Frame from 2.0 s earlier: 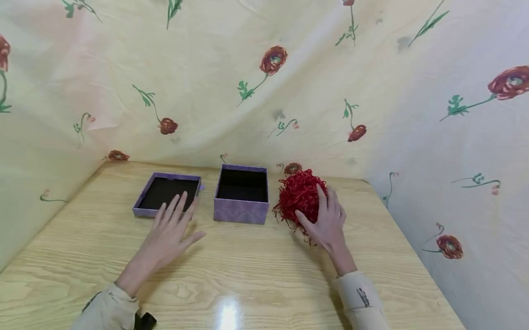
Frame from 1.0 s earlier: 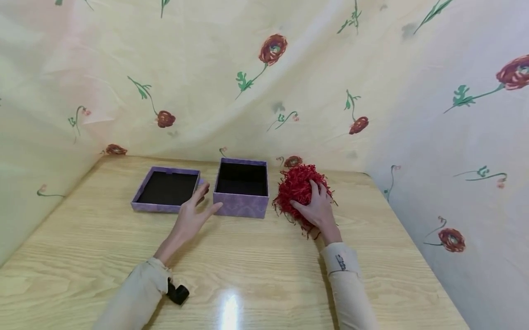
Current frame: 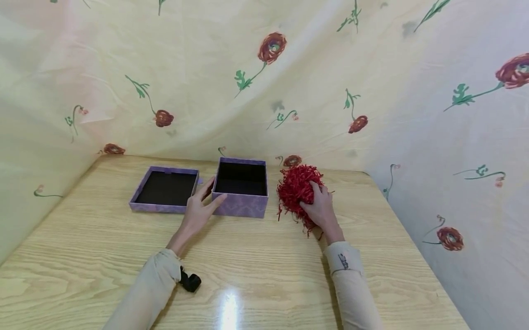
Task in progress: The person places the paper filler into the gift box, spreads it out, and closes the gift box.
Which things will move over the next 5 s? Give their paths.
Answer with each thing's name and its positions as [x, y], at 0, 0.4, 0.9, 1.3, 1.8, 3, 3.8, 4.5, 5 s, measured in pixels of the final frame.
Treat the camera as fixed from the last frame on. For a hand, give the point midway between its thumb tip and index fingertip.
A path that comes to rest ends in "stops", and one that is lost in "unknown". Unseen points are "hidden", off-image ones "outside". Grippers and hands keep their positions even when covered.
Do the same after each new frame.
red shredded paper filler: [300, 190] [301, 189] [302, 183] [299, 173] [293, 162] [262, 143] [239, 172] [235, 177] [232, 177]
right hand: [315, 191] [319, 188] [320, 181] [317, 173] [312, 162] [279, 145] [252, 165] [251, 176] [244, 176]

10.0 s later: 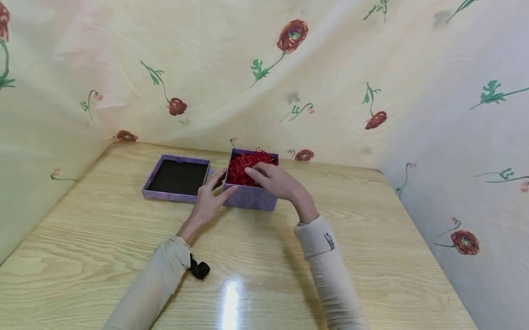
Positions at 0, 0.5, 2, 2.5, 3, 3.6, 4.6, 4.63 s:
red shredded paper filler: [246, 166] [243, 167] [239, 169] [238, 171] [238, 167] [239, 169] [260, 175] [260, 175]
left hand: [239, 177] [240, 176] [240, 177] [239, 177] [240, 177] [240, 177] [227, 171] [224, 170]
right hand: [256, 173] [253, 161] [252, 164] [252, 160] [250, 165] [251, 166] [244, 175] [244, 176]

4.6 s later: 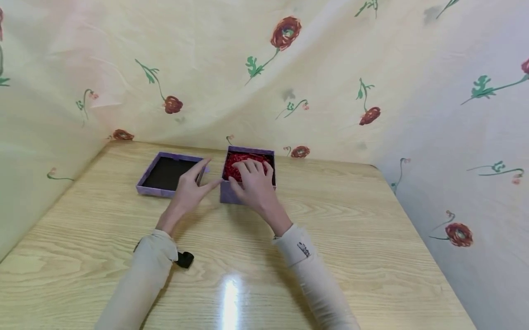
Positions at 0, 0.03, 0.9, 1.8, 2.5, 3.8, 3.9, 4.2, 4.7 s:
purple gift box lid with ribbon: [171, 175] [171, 175] [171, 175] [174, 176] [172, 172] [197, 147] [201, 145] [215, 144] [231, 145]
left hand: [223, 168] [219, 167] [155, 175] [156, 183] [154, 180] [177, 158] [181, 157] [196, 154] [214, 156]
right hand: [240, 172] [239, 172] [203, 192] [198, 185] [200, 179] [229, 156] [234, 155] [247, 156] [263, 156]

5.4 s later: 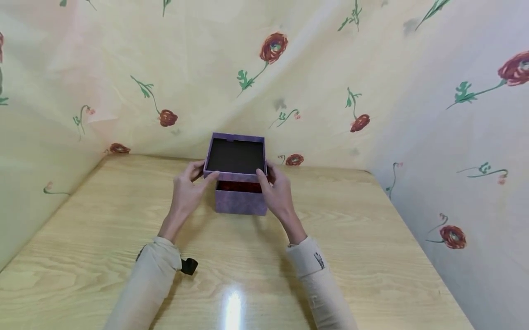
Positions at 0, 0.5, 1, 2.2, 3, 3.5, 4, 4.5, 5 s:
purple gift box lid with ribbon: [236, 157] [239, 156] [242, 150] [245, 145] [244, 152] [244, 156] [243, 166] stops
left hand: [222, 168] [223, 166] [223, 162] [226, 155] [222, 158] [225, 159] [227, 170] [231, 175] [231, 177]
right hand: [269, 164] [272, 166] [276, 161] [276, 154] [282, 153] [279, 160] [277, 174] [275, 180] [275, 184]

